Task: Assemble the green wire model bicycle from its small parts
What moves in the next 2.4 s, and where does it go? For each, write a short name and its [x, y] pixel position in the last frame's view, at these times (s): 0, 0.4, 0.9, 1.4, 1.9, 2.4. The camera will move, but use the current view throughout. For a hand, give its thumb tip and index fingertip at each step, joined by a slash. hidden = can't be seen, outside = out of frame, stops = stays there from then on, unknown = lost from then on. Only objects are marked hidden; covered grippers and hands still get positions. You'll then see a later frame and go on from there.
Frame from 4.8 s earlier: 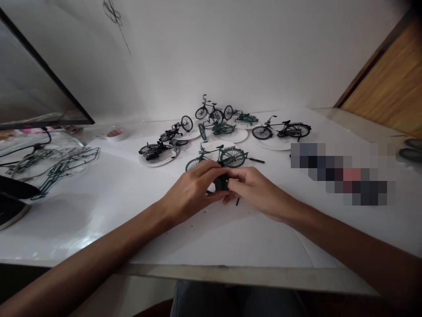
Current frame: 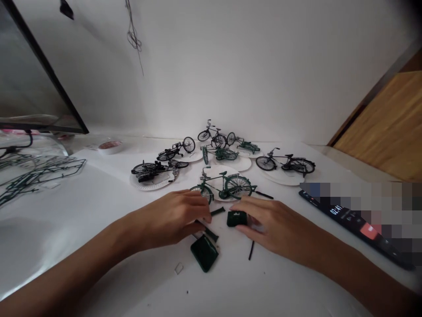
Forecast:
dark green miniature pannier bag with clasp: [237, 218] [239, 231] stops
flat green strip part: [208, 232] [207, 223] [221, 219] [229, 213] [229, 209] [235, 211]
flat green strip part: [216, 212] [216, 212] [216, 212] [207, 217] [205, 209] [200, 216]
left hand: [207, 225]/[210, 226] [203, 222]/[210, 224] [211, 215]/[215, 214] [202, 221]/[209, 220] [201, 210]/[205, 210] [189, 237]/[197, 242]
right hand: [239, 226]/[229, 213] [238, 224]/[236, 220] [232, 220]/[229, 224] [241, 216]/[239, 217] [239, 211]/[235, 209] [239, 213]/[234, 214]

